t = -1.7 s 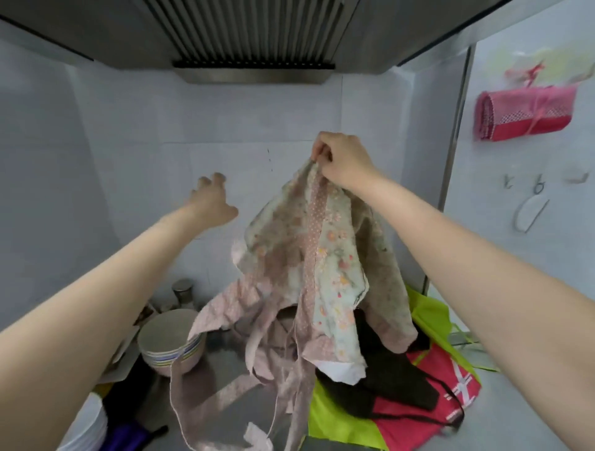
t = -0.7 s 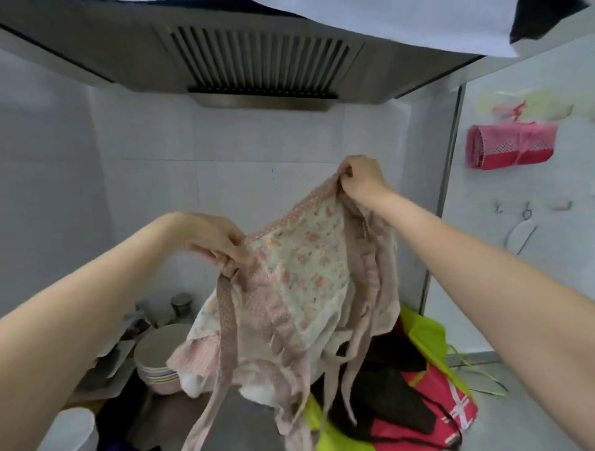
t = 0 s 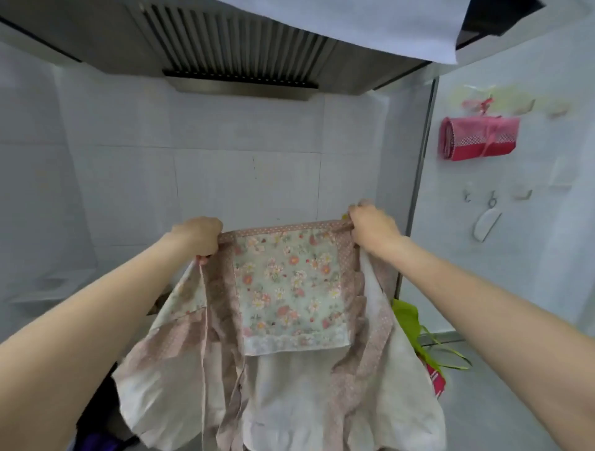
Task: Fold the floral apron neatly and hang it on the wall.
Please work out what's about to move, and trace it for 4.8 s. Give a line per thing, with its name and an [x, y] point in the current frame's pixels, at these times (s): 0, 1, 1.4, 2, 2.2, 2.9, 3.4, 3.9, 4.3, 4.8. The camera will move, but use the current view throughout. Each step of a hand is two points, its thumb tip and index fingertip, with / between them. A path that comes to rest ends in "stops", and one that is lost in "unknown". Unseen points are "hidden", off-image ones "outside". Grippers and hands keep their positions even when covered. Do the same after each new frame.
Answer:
floral apron with pink trim: [288, 335] [346, 282] [308, 357] [313, 371] [316, 375] [314, 374] [306, 365] [300, 366] [296, 364] [294, 396]
left hand: [202, 245]/[209, 244] [296, 320]/[288, 310] [238, 438]/[235, 431] outside/[249, 422] outside [249, 399]/[253, 408] [230, 362]/[238, 370] [216, 376]/[221, 383] [231, 388]/[232, 398] [211, 400]/[213, 412]
right hand: [363, 226]/[357, 219] [352, 153]/[338, 151] [243, 311]/[226, 305] [308, 419]/[297, 417] [313, 450]/[299, 432] outside/[292, 421] [315, 441]/[323, 401] [326, 406]/[337, 414] [254, 401]/[257, 397] [233, 361]/[219, 326]

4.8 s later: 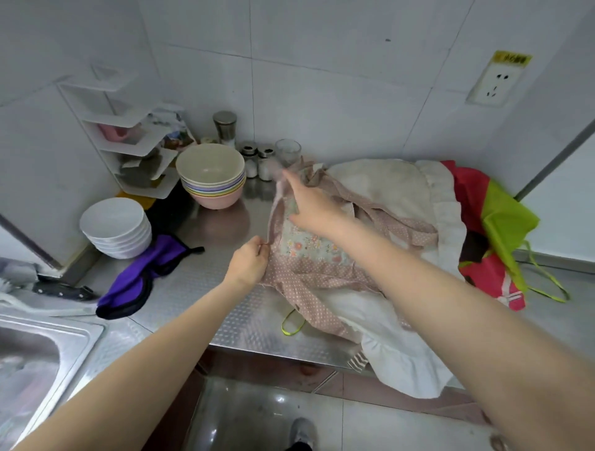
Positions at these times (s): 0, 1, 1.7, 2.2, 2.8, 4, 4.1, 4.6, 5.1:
floral apron with pink trim: [353, 270] [351, 262] [350, 259] [353, 254] [346, 246] [341, 266] [341, 269] [339, 271] [335, 264]
left hand: [264, 244]/[265, 256] [254, 190]/[258, 198] [263, 231]/[258, 222] [272, 235]/[272, 230] [268, 238]/[265, 244] [293, 296]/[299, 267] [293, 295]/[298, 266] [290, 262]/[292, 253] [301, 188]/[294, 183]
right hand: [292, 214]/[283, 171] [408, 344]/[402, 334] [389, 273]/[387, 258] [375, 255]/[372, 252] [344, 239]/[344, 235] [327, 307]/[324, 286] [333, 317]/[341, 292] [333, 239]/[344, 236] [311, 177]/[308, 178]

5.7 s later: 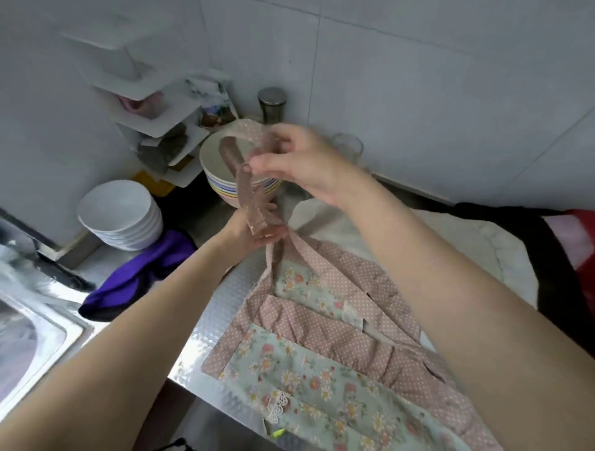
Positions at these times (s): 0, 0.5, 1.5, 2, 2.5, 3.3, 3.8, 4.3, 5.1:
floral apron with pink trim: [358, 335] [358, 323] [362, 364] [364, 368] [358, 366] [373, 337] [374, 355] [339, 363] [342, 365]
left hand: [271, 203]/[281, 205] [244, 221]/[251, 224] [253, 313]/[268, 305] [249, 321]/[262, 301] [272, 251]/[262, 261] [262, 301]/[251, 299] [270, 310]/[269, 312] [230, 294]/[221, 278] [269, 279]/[274, 259]
right hand: [245, 168]/[249, 143] [346, 210]/[339, 181] [370, 329]/[355, 313] [399, 377]/[393, 359] [329, 283]/[341, 260] [290, 341]/[298, 287] [317, 353]/[314, 359] [264, 352]/[263, 356] [282, 366]/[284, 367]

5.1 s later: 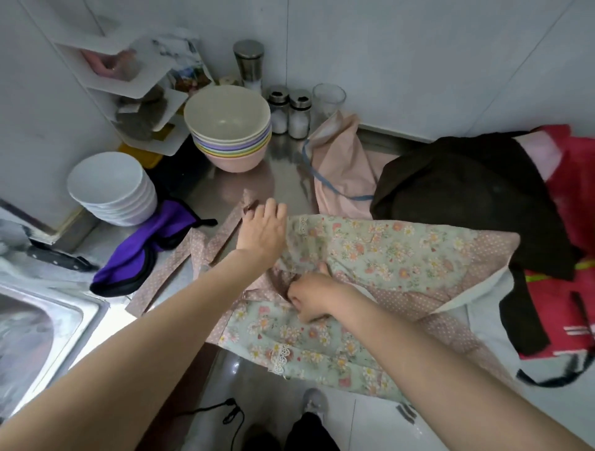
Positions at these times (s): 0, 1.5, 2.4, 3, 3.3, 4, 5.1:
floral apron with pink trim: [358, 293] [359, 309] [364, 313] [365, 312] [374, 299] [374, 305] [389, 343]
left hand: [277, 229]/[279, 209] [323, 329]/[325, 315] [353, 312]/[351, 280] [363, 325]/[359, 278] [363, 305]/[368, 268] [323, 284]/[314, 266] [235, 262]/[236, 276]
right hand: [302, 305]/[304, 306] [408, 345]/[401, 341] [420, 306]/[428, 263] [378, 336]/[401, 346] [394, 317]/[409, 327] [390, 262]/[376, 248] [242, 320]/[257, 297]

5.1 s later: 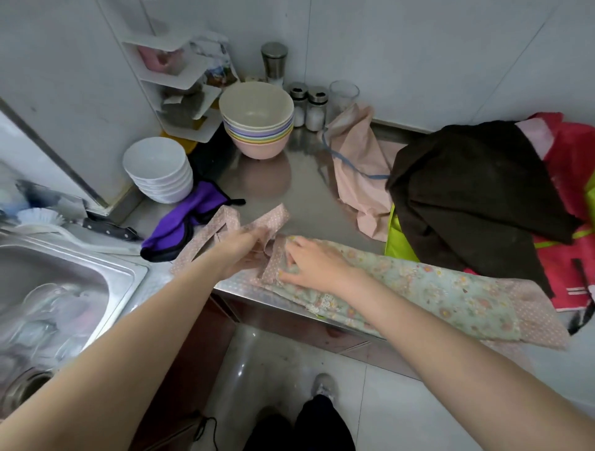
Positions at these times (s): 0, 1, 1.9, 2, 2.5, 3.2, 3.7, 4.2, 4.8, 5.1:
floral apron with pink trim: [404, 293] [352, 298] [394, 237] [397, 232] [371, 223] [374, 216] [364, 224] [365, 223] [367, 207] [366, 209]
left hand: [269, 229]/[270, 241] [271, 268]/[259, 276] [341, 191]/[340, 193] [355, 190]/[347, 184] [348, 192]/[347, 194] [352, 259]/[343, 263] [318, 272]/[314, 261] [301, 302]/[337, 286] [319, 261]/[316, 275] [323, 245]/[330, 257]
right hand: [278, 274]/[289, 258] [277, 247]/[267, 242] [355, 141]/[351, 136] [366, 128]/[366, 122] [390, 141]/[410, 133] [403, 258]/[413, 266] [382, 313]/[366, 282] [366, 335]/[355, 285] [368, 281]/[369, 283] [386, 275]/[403, 289]

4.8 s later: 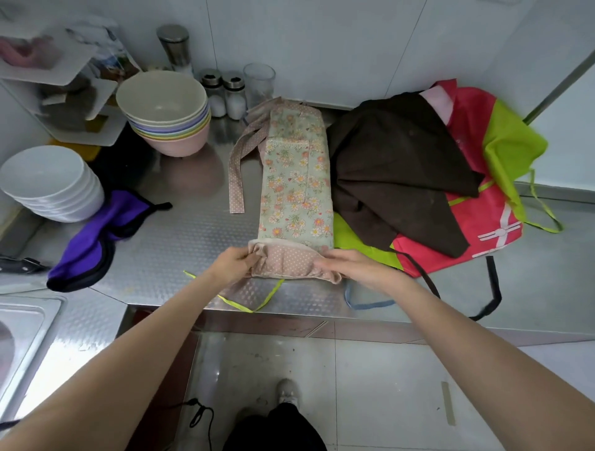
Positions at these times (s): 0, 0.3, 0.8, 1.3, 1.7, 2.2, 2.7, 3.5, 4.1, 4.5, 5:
floral apron with pink trim: [296, 191] [296, 193] [299, 194] [297, 194] [298, 193] [298, 185] [298, 197] [303, 212] [300, 211] [298, 210] [291, 226]
left hand: [258, 253]/[257, 268] [259, 236]/[269, 248] [275, 242]/[265, 260] [304, 281]/[315, 257] [291, 277]/[312, 252] [269, 241]/[266, 225] [266, 232]/[265, 237] [267, 251]/[266, 230] [294, 278]/[317, 250] [272, 274]/[290, 234] [250, 254]/[252, 260]
right hand: [307, 264]/[311, 265] [327, 254]/[343, 264] [325, 238]/[332, 257] [321, 237]/[331, 252] [318, 271]/[316, 242] [328, 254]/[324, 236] [333, 233]/[324, 244] [332, 248]/[338, 251] [336, 250]/[337, 233] [326, 280]/[314, 236] [320, 249]/[319, 259]

